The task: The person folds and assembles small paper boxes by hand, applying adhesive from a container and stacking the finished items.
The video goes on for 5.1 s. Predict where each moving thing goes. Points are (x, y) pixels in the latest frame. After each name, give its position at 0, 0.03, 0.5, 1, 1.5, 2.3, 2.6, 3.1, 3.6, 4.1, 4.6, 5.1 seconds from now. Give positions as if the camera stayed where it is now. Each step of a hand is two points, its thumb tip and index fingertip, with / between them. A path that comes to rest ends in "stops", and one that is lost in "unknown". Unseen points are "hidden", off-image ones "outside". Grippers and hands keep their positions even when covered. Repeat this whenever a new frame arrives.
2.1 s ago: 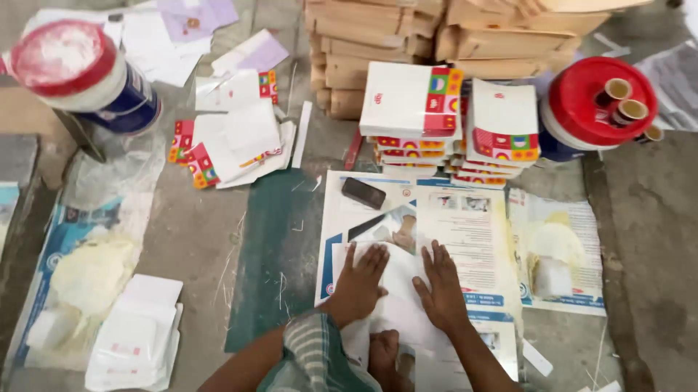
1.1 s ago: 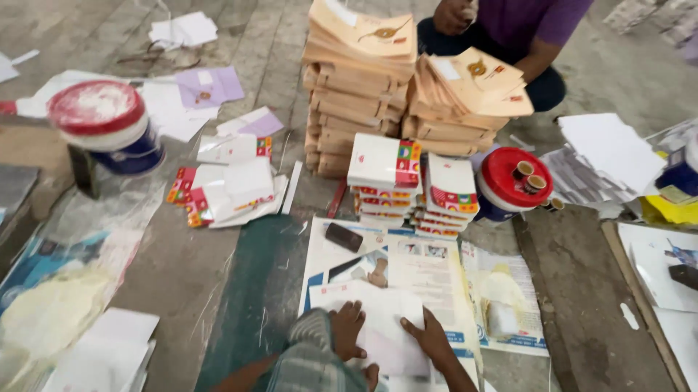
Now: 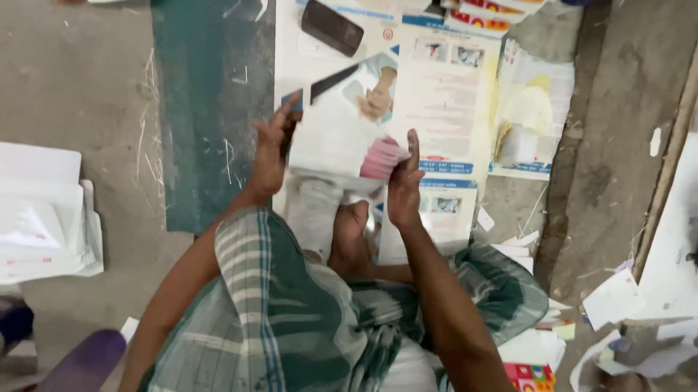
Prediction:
stack of white envelopes with colorful band: (345, 147) (343, 150) (342, 169) (324, 225) (350, 189) (326, 181) (314, 166) (368, 128) (347, 112) (343, 113) (348, 109) (347, 128)
left hand: (254, 118)/(303, 96) (262, 132)/(308, 106) (275, 150)/(305, 112) (293, 185)/(305, 182) (268, 139)/(318, 127) (273, 148)/(300, 141) (296, 136)/(305, 150) (335, 132)/(340, 132) (336, 130)/(316, 127) (334, 133)/(324, 121) (342, 146)/(339, 127) (337, 140)/(297, 102)
right hand: (418, 184)/(406, 137) (412, 178)/(404, 136) (414, 181)/(385, 151) (295, 184)/(307, 131) (430, 171)/(399, 144) (320, 188)/(328, 133) (315, 190)/(337, 168) (404, 143)/(381, 127) (402, 78)/(382, 86) (369, 146)/(406, 109) (387, 144)/(414, 113) (375, 149)/(382, 150)

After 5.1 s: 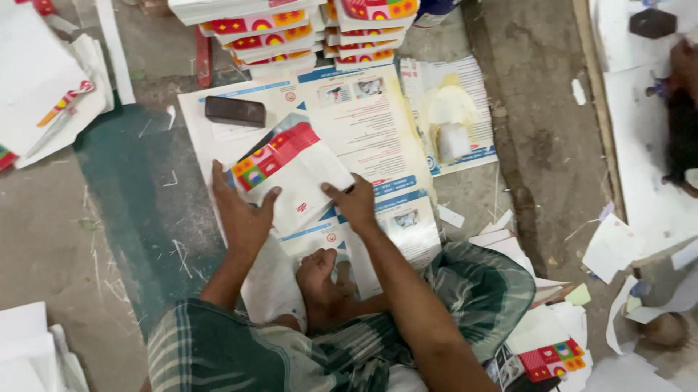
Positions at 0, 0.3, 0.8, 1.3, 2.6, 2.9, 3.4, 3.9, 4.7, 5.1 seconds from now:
stack of white envelopes with colorful band: (290, 176) (290, 175) (282, 169) (288, 187) (278, 203) (289, 232) (288, 218) (283, 214) (342, 227) (267, 221)
left hand: (281, 192)/(236, 168) (285, 218)/(271, 184) (274, 208)/(288, 174) (327, 228)/(313, 210) (219, 226)/(256, 195) (218, 226)/(259, 201) (281, 230)/(275, 195) (271, 216)/(265, 202) (261, 248)/(268, 230) (251, 254)/(239, 252)
right hand: (323, 187)/(331, 184) (322, 191)/(326, 186) (338, 181)/(342, 178) (342, 159)/(350, 155) (325, 175)/(301, 189) (327, 178)/(298, 197) (302, 242)/(325, 170) (300, 237)/(296, 221) (390, 183)/(393, 171) (288, 192)/(289, 177)

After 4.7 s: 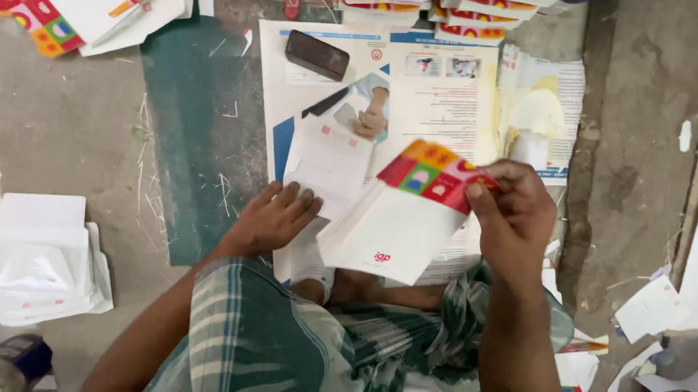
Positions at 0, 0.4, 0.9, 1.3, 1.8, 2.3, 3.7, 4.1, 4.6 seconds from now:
stack of white envelopes with colorful band: (401, 215) (313, 182) (329, 176) (328, 175) (321, 196) (341, 173) outside outside outside
left hand: (304, 211)/(316, 194) (289, 211)/(275, 205) (310, 192)/(275, 135) (323, 189)/(306, 147) (316, 197)/(309, 180) (322, 194)/(307, 127) (337, 176)/(320, 142) (324, 191)/(316, 161) (99, 43)/(59, 42)
right hand: (473, 184)/(483, 172) (341, 157)/(345, 140) (360, 196)/(371, 146) (359, 198)/(361, 160) (347, 196)/(321, 164) (351, 186)/(367, 149) outside outside (362, 165)/(368, 140)

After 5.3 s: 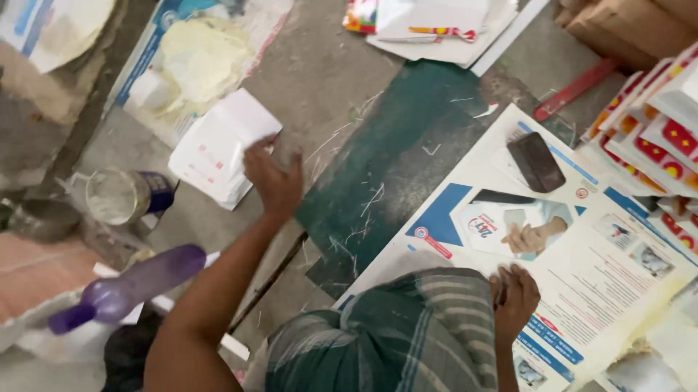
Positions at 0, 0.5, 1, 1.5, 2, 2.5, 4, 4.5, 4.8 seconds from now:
stack of white envelopes with open flaps: (224, 147) (235, 137) (340, 165) (524, 216) (488, 237) (481, 241) (467, 231) (473, 230) (477, 233)
left hand: (299, 154)/(272, 140) (219, 135)/(212, 133) unknown
right hand: (494, 279)/(503, 271) (508, 281)/(519, 269) (513, 283)/(528, 269) (513, 278)/(574, 246) (489, 267)/(540, 246) (487, 274)/(522, 255) (464, 279)/(466, 288) (459, 281)/(461, 276) (456, 285)/(462, 278)

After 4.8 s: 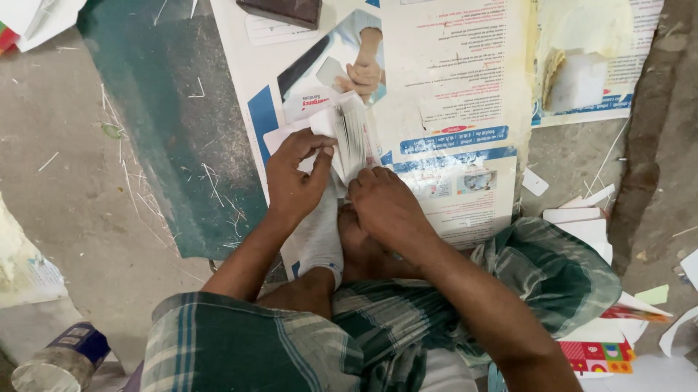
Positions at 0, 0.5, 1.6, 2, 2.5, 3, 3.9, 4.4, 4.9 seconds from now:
right hand: (362, 207)/(361, 195) (358, 204)/(361, 198) (359, 207)/(360, 200) (359, 209)/(359, 201) (360, 210)/(359, 202) (359, 210)/(359, 203) (369, 196)/(380, 196) (364, 203)/(361, 194) (363, 204)/(361, 196)

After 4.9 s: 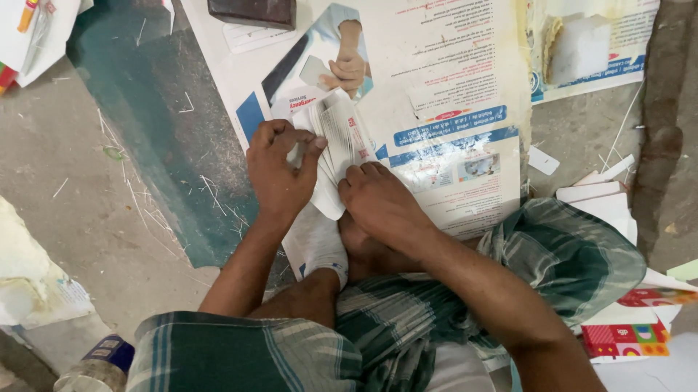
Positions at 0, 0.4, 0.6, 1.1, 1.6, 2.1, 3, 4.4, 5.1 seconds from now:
left hand: (322, 142)/(309, 138) (321, 140)/(311, 136) (318, 138)/(308, 129) (317, 136)/(310, 128) (321, 137)/(311, 135) (322, 138)/(312, 130) (325, 134)/(314, 129) (324, 134)/(316, 124) (331, 132)/(320, 130)

